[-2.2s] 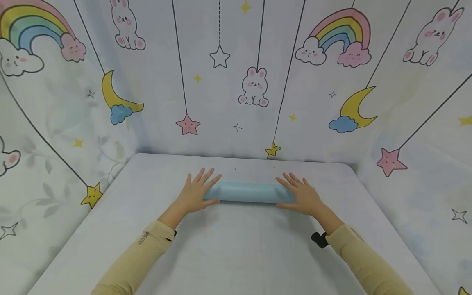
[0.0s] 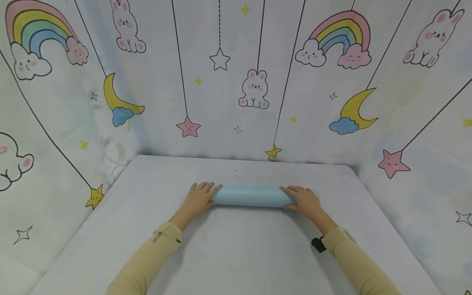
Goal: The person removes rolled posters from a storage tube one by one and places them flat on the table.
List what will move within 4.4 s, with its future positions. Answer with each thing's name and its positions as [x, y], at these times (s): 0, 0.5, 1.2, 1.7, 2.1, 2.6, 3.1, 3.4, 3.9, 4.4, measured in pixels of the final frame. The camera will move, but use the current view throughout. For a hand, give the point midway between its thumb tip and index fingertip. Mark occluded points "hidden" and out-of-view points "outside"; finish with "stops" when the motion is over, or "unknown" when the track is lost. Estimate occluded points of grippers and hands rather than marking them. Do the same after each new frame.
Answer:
light blue storage tube: [256, 197] [260, 203] [266, 212] [270, 219] [271, 222] stops
left hand: [220, 195] [223, 202] [226, 213] [230, 220] [231, 223] stops
right hand: [284, 199] [289, 205] [297, 214] [302, 222] [305, 225] [306, 227] [306, 227] [304, 227] [294, 226] [278, 226]

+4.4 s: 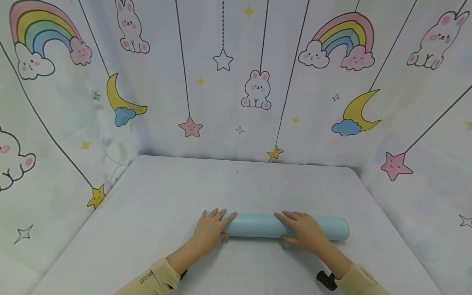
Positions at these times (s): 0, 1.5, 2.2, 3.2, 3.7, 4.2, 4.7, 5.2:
left hand: [234, 227] [234, 223] [208, 204] [204, 219] [204, 219] [199, 218] [192, 217] [182, 216]
right hand: [280, 228] [263, 225] stops

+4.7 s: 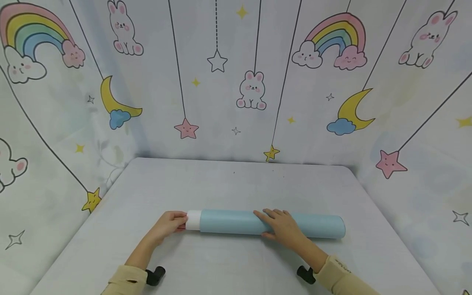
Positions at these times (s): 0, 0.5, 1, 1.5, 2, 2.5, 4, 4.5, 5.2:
light blue storage tube: [272, 224] [272, 224] [272, 224] [272, 224] [272, 224] [272, 223] [276, 224] [291, 225] [312, 228]
left hand: [188, 219] [178, 218] [164, 218] [163, 217] [176, 210] [192, 220] stops
right hand: [260, 225] [260, 225] [259, 226] [259, 225] [259, 225] [259, 225] [264, 226] [278, 227] [299, 229]

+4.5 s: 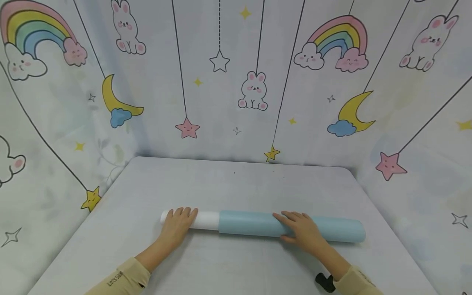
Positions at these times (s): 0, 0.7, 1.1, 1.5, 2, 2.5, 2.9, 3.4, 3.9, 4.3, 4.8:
light blue storage tube: [291, 226] [312, 229] [319, 229] [319, 228] [324, 217] [331, 204] [334, 198] stops
right hand: [279, 227] [300, 229] [307, 230] [307, 229] [311, 214] [318, 196] [321, 190] [322, 188] [321, 187] [314, 182] [292, 194]

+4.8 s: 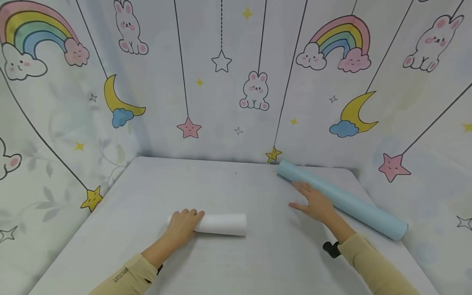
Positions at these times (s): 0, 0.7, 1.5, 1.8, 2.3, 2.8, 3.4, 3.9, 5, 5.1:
rolled poster with white back: [208, 224] [224, 224] [233, 225] [233, 226] [234, 226] [233, 226] [232, 231] [232, 242] [247, 239] [248, 239]
left hand: [200, 225] [216, 224] [225, 227] [225, 228] [224, 226] [224, 229] [225, 238] [232, 248] [249, 243] [248, 239]
right hand: [293, 195] [260, 214] [248, 228] [248, 228] [248, 229] [248, 228] [250, 225] [250, 221] stops

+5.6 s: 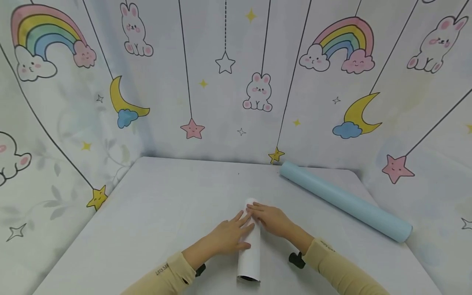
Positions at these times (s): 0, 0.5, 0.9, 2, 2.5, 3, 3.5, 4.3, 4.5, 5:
rolled poster with white back: [250, 238] [247, 238] [246, 237] [254, 240] [254, 239] [248, 240] [246, 240] [242, 241] stops
left hand: [254, 236] [248, 236] [245, 236] [245, 225] [255, 232] [238, 242] [233, 247] [229, 247] [226, 247] [222, 246]
right hand: [253, 216] [260, 216] [254, 227] [244, 232] [244, 234] [242, 234] [240, 236] [239, 242] [241, 241] [247, 239]

